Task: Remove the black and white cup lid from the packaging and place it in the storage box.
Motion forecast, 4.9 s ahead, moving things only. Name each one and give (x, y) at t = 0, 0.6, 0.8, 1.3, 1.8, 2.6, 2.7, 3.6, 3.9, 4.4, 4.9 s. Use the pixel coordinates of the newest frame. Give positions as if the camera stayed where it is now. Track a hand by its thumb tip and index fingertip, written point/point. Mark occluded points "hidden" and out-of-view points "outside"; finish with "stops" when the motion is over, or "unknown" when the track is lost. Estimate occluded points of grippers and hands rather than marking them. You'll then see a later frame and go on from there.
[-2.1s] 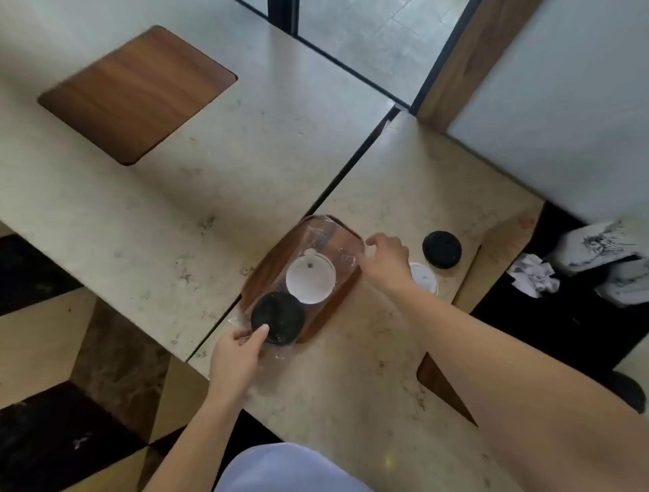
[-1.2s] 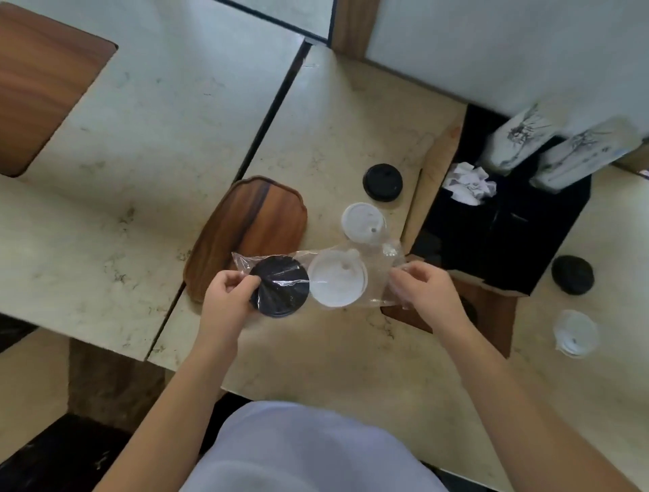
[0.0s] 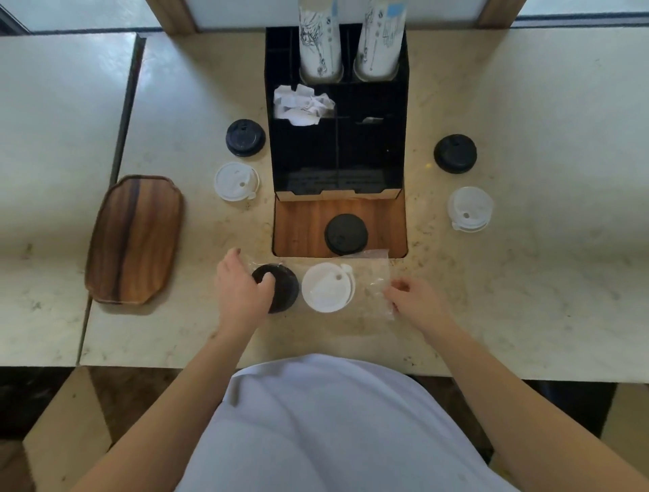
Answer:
clear plastic bag: (319, 286) (329, 282) (330, 283) (330, 282) (330, 283) (335, 285) (336, 286) (338, 284) (337, 284) (326, 283) (320, 287)
white cup lid: (328, 287) (346, 286) (346, 286) (346, 286) (346, 286) (346, 286) (346, 286) (346, 286) (346, 286) (346, 286) (330, 292)
left hand: (266, 275)/(238, 251) (345, 298)/(353, 265) (346, 297)/(352, 264) (345, 301)/(349, 266) (347, 300)/(350, 266) (347, 301)/(349, 266) (347, 301)/(350, 267) (343, 305)/(349, 271) (345, 307)/(345, 264) (290, 308)/(292, 257) (292, 306)/(294, 261)
right hand: (385, 287)/(386, 292) (370, 284)/(380, 272) (370, 284)/(382, 286) (379, 278)/(384, 276) (391, 304)/(398, 309) (402, 299)/(406, 307) (408, 301)/(411, 310) (394, 262)/(399, 270) (409, 263)/(409, 249) (397, 290)/(378, 282) (355, 282)/(351, 281)

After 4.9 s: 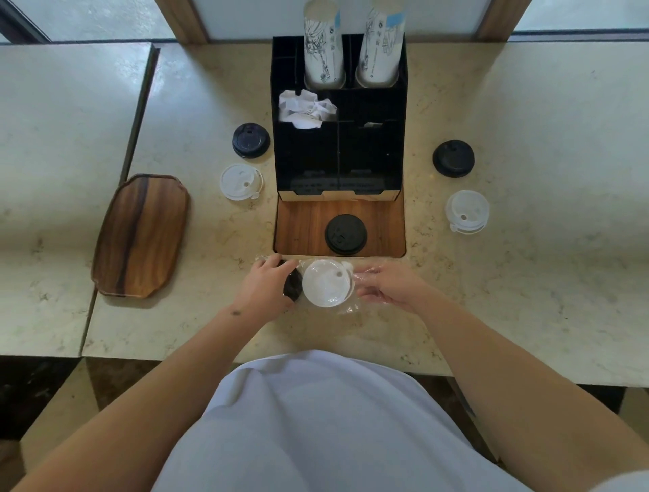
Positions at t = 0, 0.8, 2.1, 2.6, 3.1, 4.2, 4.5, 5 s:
clear plastic bag: (319, 284) (326, 282) (340, 286) (334, 281) (336, 280) (336, 290) (330, 287) (305, 285)
white cup lid: (328, 283) (346, 280) (358, 160) (358, 165) stops
black cup lid: (287, 282) (287, 281) (289, 276) (290, 275) (289, 276) (309, 288) (302, 285) (323, 280)
left hand: (291, 302)/(295, 259) (293, 301)/(295, 259) (292, 298)/(297, 258) (294, 296)/(297, 258) (296, 300)/(300, 256) (280, 300)/(288, 296) (272, 290)/(277, 288) (241, 290)/(241, 291)
right hand: (354, 279)/(350, 278) (359, 281)/(366, 278) (381, 176)/(369, 155) (380, 183)/(369, 166) (411, 249)/(408, 249) (326, 287)/(329, 295) (316, 283)/(314, 285) (339, 279)/(342, 281)

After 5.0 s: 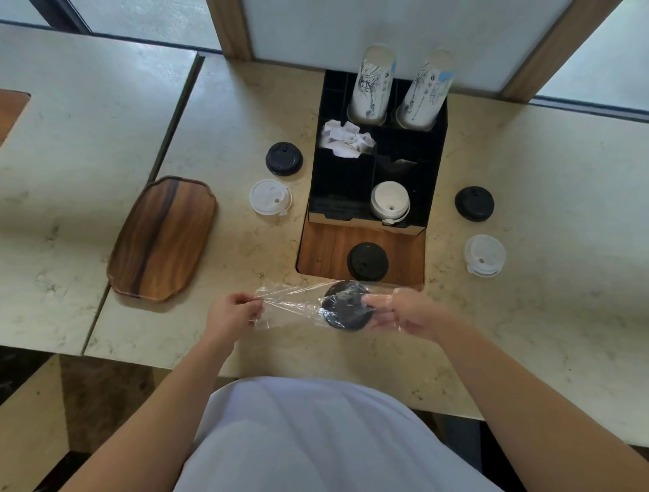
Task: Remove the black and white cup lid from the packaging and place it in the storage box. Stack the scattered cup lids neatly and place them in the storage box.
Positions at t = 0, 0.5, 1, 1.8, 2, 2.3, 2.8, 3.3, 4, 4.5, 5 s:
clear plastic bag: (324, 307) (310, 289) (328, 305) (336, 296) (336, 296) (334, 299) (334, 296) (307, 287) (235, 302) (214, 294) (217, 289)
black cup lid: (347, 305) (394, 217) (345, 188) (336, 199) (332, 196) (337, 197) stops
left hand: (260, 305)/(260, 306) (231, 309)/(234, 307) (249, 300)/(254, 297) (254, 299)/(257, 296) (254, 299)/(257, 297) (259, 302)/(262, 298) (267, 271)/(268, 281) (225, 268)/(231, 279) (151, 318)/(165, 329) (160, 336)/(145, 338) (233, 331)/(223, 301)
right hand: (364, 307)/(362, 308) (392, 230)/(406, 214) (353, 208)/(357, 181) (350, 210)/(339, 181) (351, 209)/(338, 192) (378, 230)/(373, 222) (383, 288)/(384, 294) (361, 286)/(360, 295) (285, 244)/(285, 246) (255, 231)/(263, 208) (233, 273)/(224, 243)

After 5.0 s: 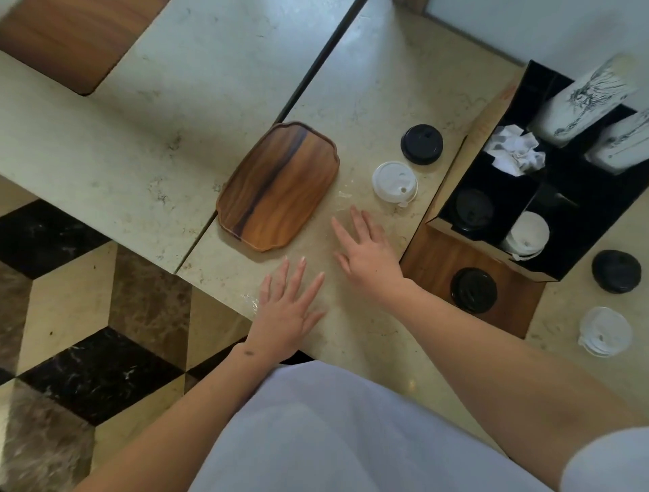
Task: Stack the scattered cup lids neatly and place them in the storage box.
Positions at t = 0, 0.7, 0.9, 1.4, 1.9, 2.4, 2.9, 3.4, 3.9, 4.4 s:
black cup lid: (474, 290) (474, 290) (474, 290) (474, 290) (477, 285) (498, 313) (511, 305) (497, 303) (502, 329) (486, 355)
black cup lid: (616, 271) (616, 271) (616, 271) (616, 271) (616, 271) (616, 271) (616, 271) (615, 269) (567, 332) (501, 352)
left hand: (323, 310)/(319, 276) (315, 308)/(313, 273) (331, 296)/(327, 265) (441, 306)/(437, 289) (443, 276)/(433, 276) (508, 271)/(520, 307) (521, 273)/(538, 293) (508, 276)/(523, 295) (543, 315)/(546, 339) (510, 329)/(521, 355)
right hand: (337, 251)/(337, 217) (332, 245)/(330, 215) (344, 245)/(352, 217) (463, 316)/(493, 297) (467, 298)/(500, 271) (496, 336)/(536, 283) (612, 285)/(638, 279) (599, 265)/(633, 273) (566, 366)/(567, 299) (527, 378)/(505, 319)

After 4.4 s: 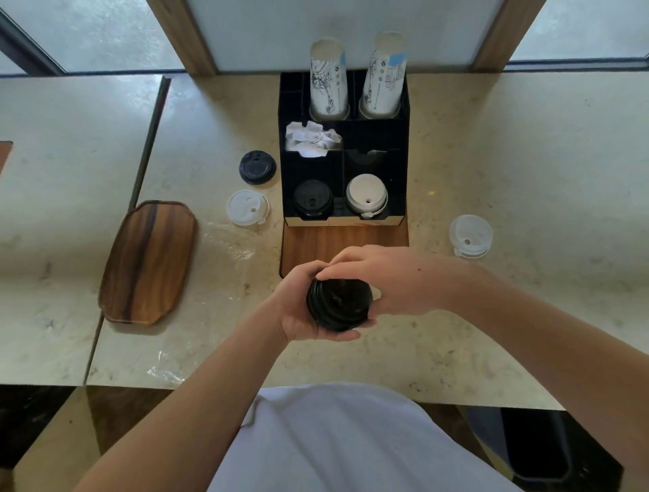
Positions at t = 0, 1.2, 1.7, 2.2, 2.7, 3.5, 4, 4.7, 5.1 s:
black cup lid: (340, 299) (246, 257) (250, 255) (252, 252) (248, 260) hidden hidden hidden hidden
black cup lid: (258, 167) (258, 167) (253, 171) (245, 164) (263, 231) (281, 291) (285, 292) (289, 285) (304, 249)
left hand: (342, 277)/(369, 293) (239, 240)/(263, 233) (239, 240)/(264, 232) (239, 237)/(263, 229) (232, 241)/(250, 238) (263, 264)/(294, 266) (264, 259)/(307, 267) (285, 260)/(310, 263) (303, 224)/(323, 229)
right hand: (364, 309)/(316, 272) (256, 192)/(245, 180) (262, 171)/(250, 160) (253, 175)/(241, 147) (248, 224)/(269, 221) (275, 277)/(301, 247) (278, 324)/(284, 251) (283, 314)/(289, 252) (293, 277)/(298, 216)

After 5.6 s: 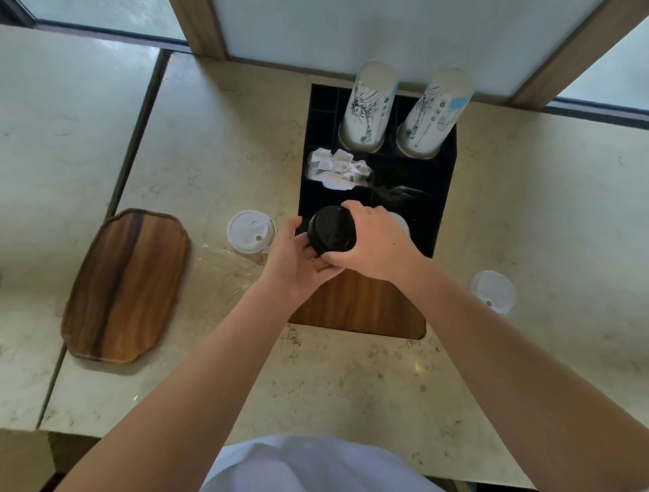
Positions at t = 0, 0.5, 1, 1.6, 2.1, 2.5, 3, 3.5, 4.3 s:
white cup lid: (250, 232) (250, 232) (250, 232) (250, 232) (242, 236) (245, 260) (335, 323) (389, 331) (386, 372)
white cup lid: (494, 292) (494, 292) (494, 292) (494, 292) (494, 292) (494, 292) (494, 292) (485, 289) (402, 340)
left hand: (307, 221)/(331, 230) (294, 224)/(306, 229) (311, 215)/(323, 222) (224, 259)/(220, 249) (225, 277)/(223, 269) (219, 251)/(263, 248) (327, 291)/(354, 292) (391, 301)/(413, 305) (396, 318)/(411, 317)
right hand: (324, 253)/(341, 206) (318, 246)/(338, 207) (317, 251)/(335, 210) (266, 231)/(257, 207) (252, 244)/(235, 217) (228, 276)/(250, 231) (388, 289)/(399, 283) (469, 305)/(501, 273) (393, 380)/(415, 303)

